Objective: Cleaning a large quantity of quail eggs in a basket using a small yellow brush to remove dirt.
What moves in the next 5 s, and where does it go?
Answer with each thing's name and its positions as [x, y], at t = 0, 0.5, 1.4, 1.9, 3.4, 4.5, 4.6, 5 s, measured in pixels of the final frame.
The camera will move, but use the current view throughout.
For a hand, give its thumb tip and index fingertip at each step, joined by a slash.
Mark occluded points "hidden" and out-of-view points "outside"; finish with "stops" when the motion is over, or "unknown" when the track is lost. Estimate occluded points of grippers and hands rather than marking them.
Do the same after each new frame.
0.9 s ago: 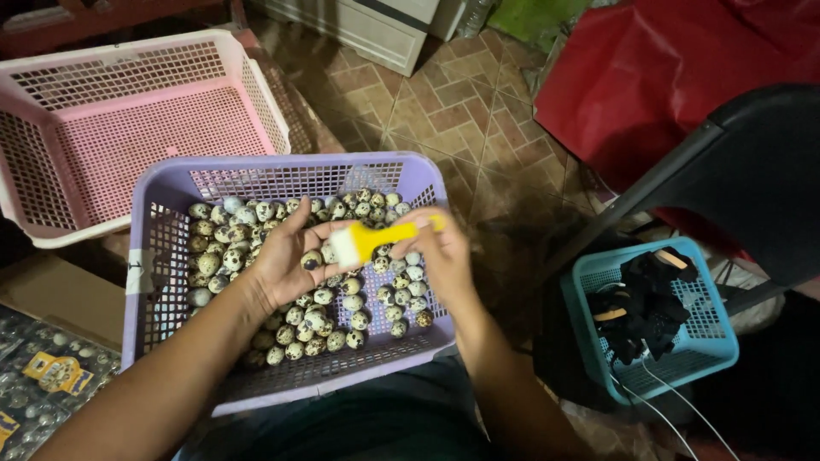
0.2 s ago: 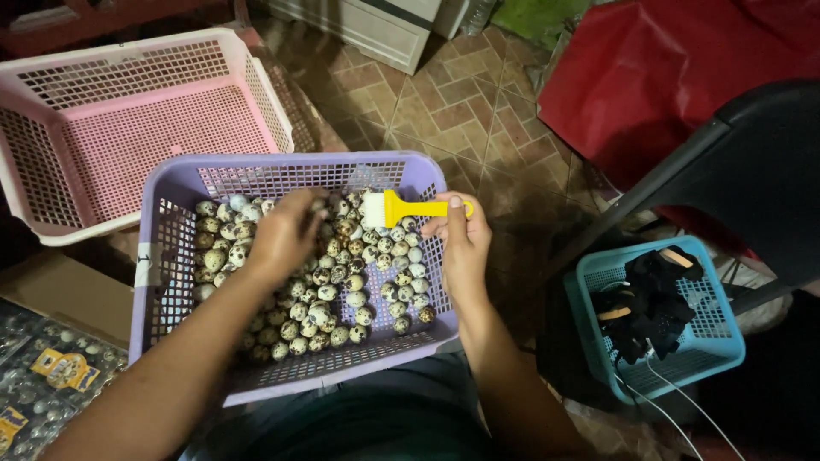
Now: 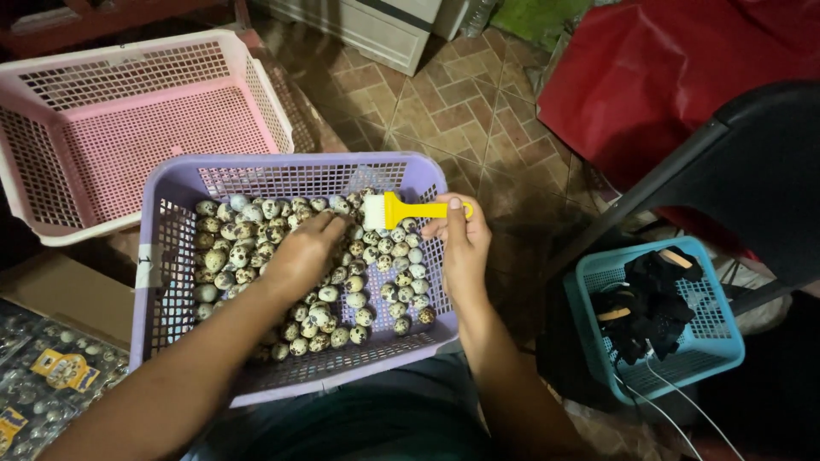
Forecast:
small yellow brush: [410, 210] [411, 211] [412, 212] [410, 213] [379, 224] [340, 141] [341, 142] [348, 144]
purple basket of quail eggs: [297, 273] [297, 273] [295, 274] [293, 276] [306, 274] [305, 248] [305, 246] [301, 242]
left hand: [336, 245]/[343, 227] [355, 265]/[353, 227] [384, 293]/[376, 251] [389, 288]/[393, 248] [336, 249]/[342, 224] [282, 214]/[280, 191] [288, 214]/[284, 189] [295, 202]/[296, 190]
right hand: [459, 200]/[442, 195] [456, 200]/[440, 197] [458, 204]/[445, 201] [438, 208]/[427, 200] [388, 253]/[373, 235] [366, 125]/[356, 131] stops

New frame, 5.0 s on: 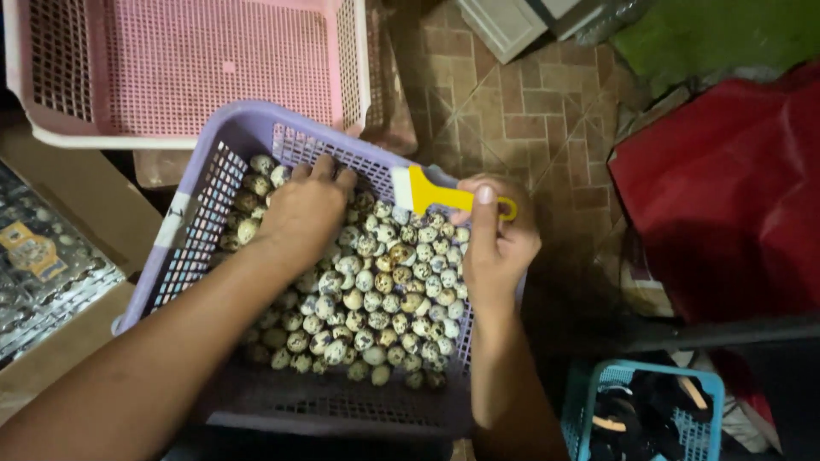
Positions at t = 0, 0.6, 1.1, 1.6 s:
small yellow brush: [446, 197] [412, 205] [420, 205] [422, 201]
left hand: [342, 204]/[348, 188] [366, 182]/[377, 182] [322, 210]/[330, 193] [296, 210]/[333, 185]
right hand: [486, 187]/[466, 189] [452, 186]/[437, 190] stops

